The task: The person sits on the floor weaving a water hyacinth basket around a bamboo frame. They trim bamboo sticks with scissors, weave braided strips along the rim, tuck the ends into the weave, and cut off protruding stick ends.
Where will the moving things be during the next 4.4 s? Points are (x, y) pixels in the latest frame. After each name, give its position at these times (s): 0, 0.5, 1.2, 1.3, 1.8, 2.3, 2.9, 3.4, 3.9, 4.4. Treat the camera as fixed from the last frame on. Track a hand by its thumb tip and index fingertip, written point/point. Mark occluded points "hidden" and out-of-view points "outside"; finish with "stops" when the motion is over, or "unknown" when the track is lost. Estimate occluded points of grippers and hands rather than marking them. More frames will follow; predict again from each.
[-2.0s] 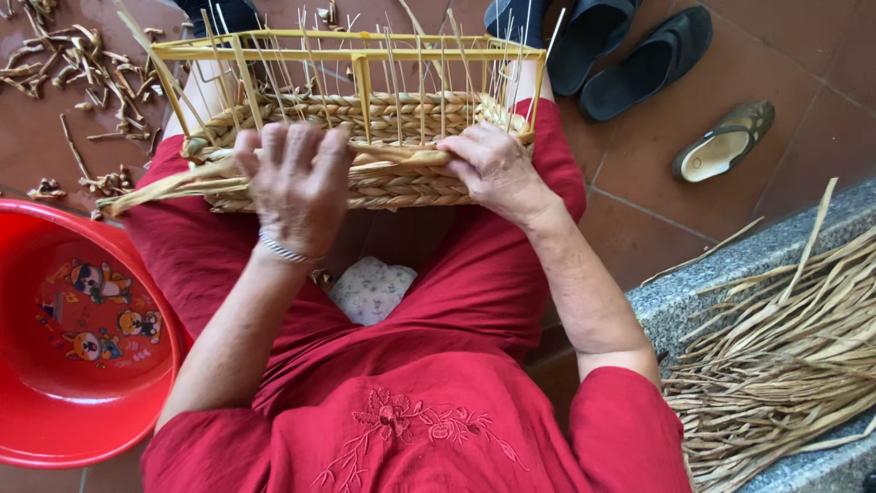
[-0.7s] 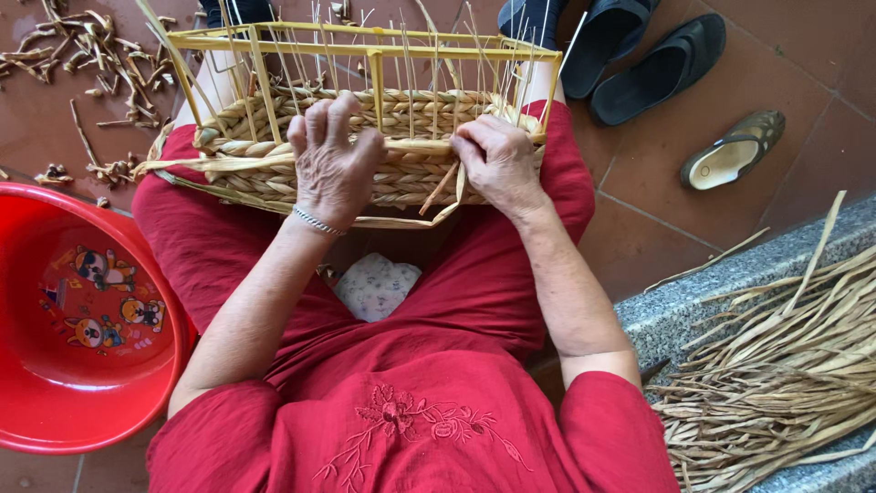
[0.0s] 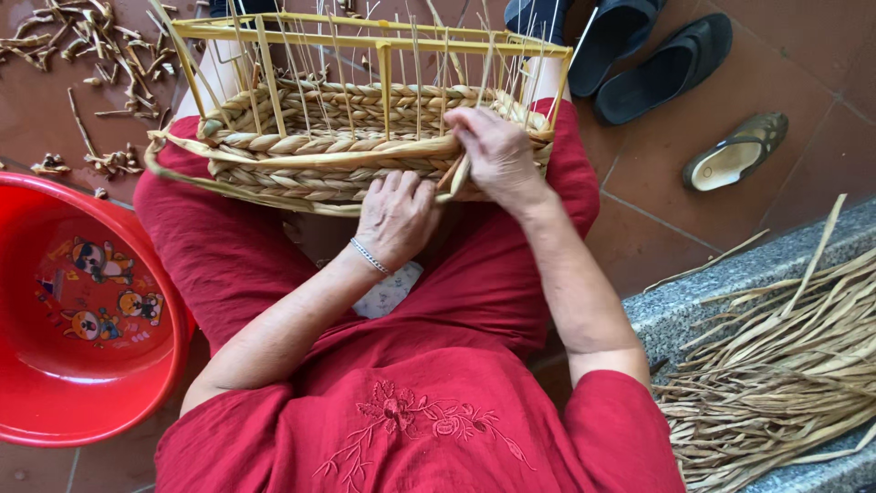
long dried water hyacinth weaving strands: (328, 162) (315, 135) (328, 102) (329, 103) (328, 98) (317, 170) (305, 183) (302, 132) (296, 104) (310, 80)
left hand: (442, 211)/(429, 189) (415, 167)/(433, 143) (436, 96)/(444, 84) (409, 90)/(421, 90) (456, 89)/(443, 69) (438, 172)/(442, 159) (383, 151)/(377, 145) (338, 192)/(341, 163) (335, 134)/(350, 116) (417, 90)/(414, 85)
right hand: (459, 129)/(448, 115) (460, 139)/(457, 129) (461, 136)/(464, 126) (460, 137)/(464, 126) (460, 137)/(461, 121) (449, 133)/(447, 129) (444, 119)/(452, 113) (440, 116)/(434, 116) (436, 140)/(430, 126) (444, 135)/(438, 121)

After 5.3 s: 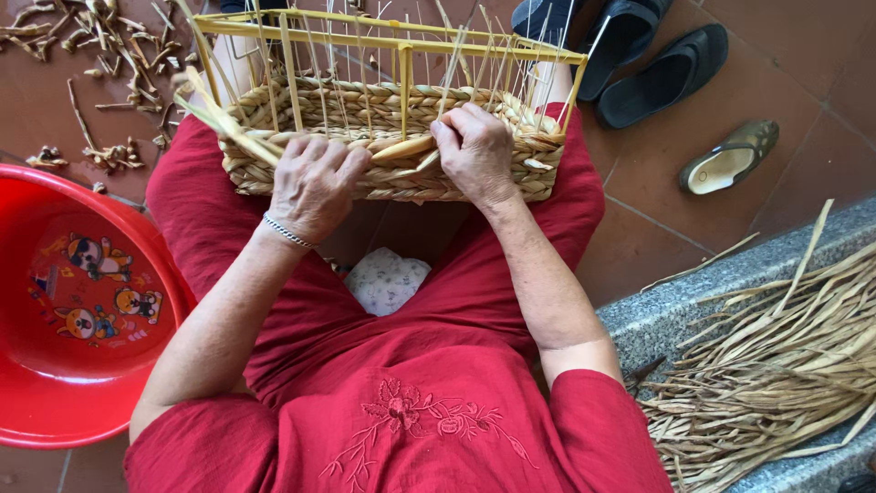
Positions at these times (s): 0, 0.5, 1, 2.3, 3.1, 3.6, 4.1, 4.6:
long dried water hyacinth weaving strands: (315, 155) (285, 157) (302, 144) (273, 91) (504, 77) (490, 99) (314, 156) (297, 167)
left hand: (355, 165)/(363, 157) (209, 169)/(192, 144) (324, 174)/(325, 167) (405, 98)/(412, 88) (378, 96)/(387, 63) (351, 144)/(368, 119) (286, 159)/(276, 150) (254, 158)/(240, 153)
right hand: (435, 123)/(441, 127) (426, 127)/(436, 107) (429, 159)/(417, 127) (399, 115)/(410, 108) (527, 79)/(532, 66) (522, 89)/(524, 87) (629, 104)/(629, 103) (557, 155)/(565, 146)

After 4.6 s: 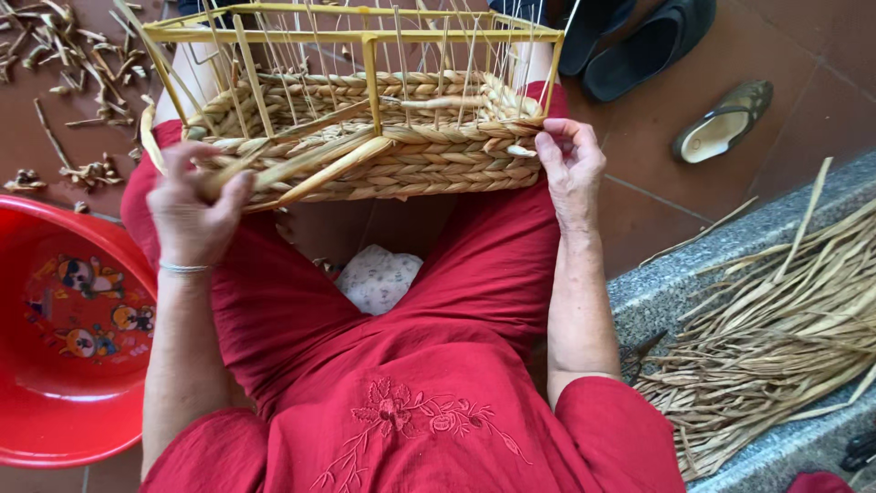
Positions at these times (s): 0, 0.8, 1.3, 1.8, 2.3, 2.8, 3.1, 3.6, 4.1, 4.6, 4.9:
woven water hyacinth basket with yellow frame: (363, 112) (366, 103) (371, 87) (365, 93) (366, 100) (373, 100) (383, 99) (367, 90) (376, 39) (381, 83) (354, 138)
long dried water hyacinth weaving strands: (274, 171) (257, 148) (219, 137) (212, 139) (212, 139) (212, 139) (212, 139) (212, 139) hidden hidden hidden
left hand: (228, 165)/(213, 161) (253, 160)/(250, 150) (388, 68)/(386, 59) (377, 40)/(387, 51) (408, 40)/(405, 37) (484, 36)/(484, 36) (347, 19)/outside (209, 92)/(212, 98) (202, 186)/(208, 165) (189, 258)/(185, 221) (145, 318)/(117, 254)
right hand: (541, 135)/(549, 125) (433, 116)/(435, 109) (399, 96)/(396, 81) (441, 99)/(441, 83) (445, 146)/(453, 105) (442, 154)/(454, 108) (535, 144)/(541, 122) (536, 81)/(538, 61) (688, 186)/(681, 157) (736, 249)/(787, 227) (786, 283)/(693, 223)

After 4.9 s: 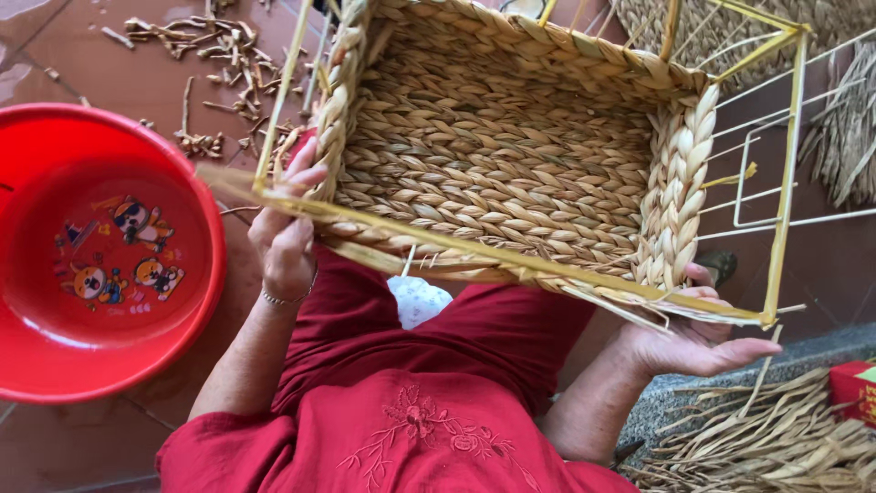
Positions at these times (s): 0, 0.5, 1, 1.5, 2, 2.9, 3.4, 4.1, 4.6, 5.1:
woven water hyacinth basket with yellow frame: (513, 153) (510, 146) (499, 161) (502, 205) (498, 214) (418, 231) (460, 225) (476, 210) (520, 203) (460, 207)
dark metal scissors: (627, 452) (627, 452) (627, 452) (627, 452) (627, 452) outside (617, 491) (555, 300) stops
left hand: (304, 224)/(316, 169) (346, 188)/(343, 147) (362, 233)/(364, 232) (359, 208)/(362, 202) (294, 198)/(308, 174) (217, 217)/(208, 220) (280, 225)/(286, 216) (301, 218)/(305, 201) (434, 279)/(456, 247) (504, 275)/(513, 270)
right hand: (778, 359)/(712, 297) (730, 340)/(713, 303) (756, 344)/(710, 303) (674, 320)/(641, 320) (626, 370)/(601, 365) outside (613, 485)/(622, 483) (545, 318)/(574, 282) (539, 324)/(571, 293) (546, 323)/(579, 286)

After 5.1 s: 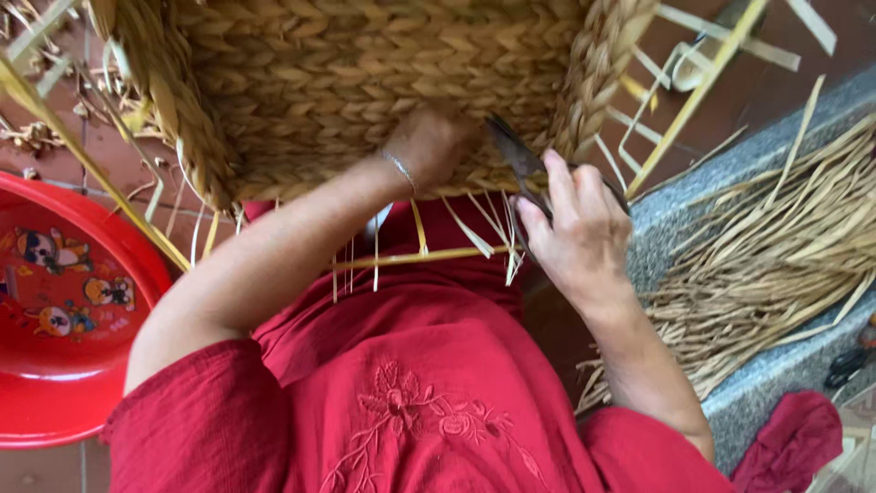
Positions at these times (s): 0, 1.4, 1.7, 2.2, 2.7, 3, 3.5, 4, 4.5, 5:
dark metal scissors: (528, 170) (507, 191) (501, 191) (505, 187) (495, 188) (494, 187) (500, 181) (501, 182) (501, 181) (510, 186)
left hand: (465, 150)/(474, 138) (460, 163)/(473, 142) (470, 170)/(476, 147) (466, 149)/(501, 147) (454, 153)/(467, 144) (452, 155)/(471, 140) (447, 142)/(473, 124) (449, 154)/(459, 136) (455, 156)/(471, 131) (450, 145)/(472, 119)
right hand: (519, 205)/(546, 150) (498, 213)/(538, 213) (491, 216)/(519, 182) (486, 231)/(532, 186) (476, 233)/(517, 186) (476, 224)/(516, 192) (492, 209)/(525, 186) (487, 229)/(525, 170) (485, 221)/(528, 168) (499, 200)/(531, 177)

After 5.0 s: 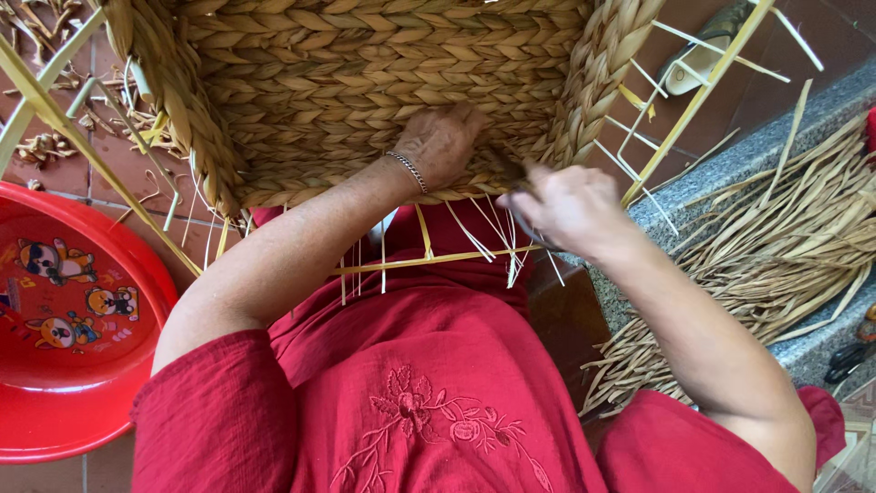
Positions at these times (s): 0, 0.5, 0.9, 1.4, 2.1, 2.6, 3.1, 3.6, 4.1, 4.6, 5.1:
woven water hyacinth basket with yellow frame: (383, 89) (383, 89) (391, 86) (394, 85) (392, 75) (394, 86) (395, 91) (395, 92) (397, 93) (400, 91) (406, 85)
dark metal scissors: (517, 185) (566, 173) (531, 186) (531, 175) (528, 161) (505, 177) (477, 182) (478, 178) (469, 181) (466, 177) (455, 176)
left hand: (454, 147)/(476, 121) (480, 172)/(502, 155) (484, 181)/(501, 160) (490, 171)/(515, 144) (485, 164)/(509, 121) (398, 130)/(400, 135) (402, 157)/(397, 151) (413, 157)/(401, 154) (410, 153)/(408, 147) (403, 133)/(401, 142) (375, 161)/(371, 159)
right hand: (506, 199)/(536, 177) (560, 226)/(576, 166) (527, 222)/(545, 168) (524, 214)/(563, 197) (518, 195)/(544, 151) (500, 217)/(511, 165) (479, 222)/(478, 164) (483, 222)/(481, 161) (475, 206)/(466, 166) (472, 220)/(463, 160) (463, 220)/(449, 160)

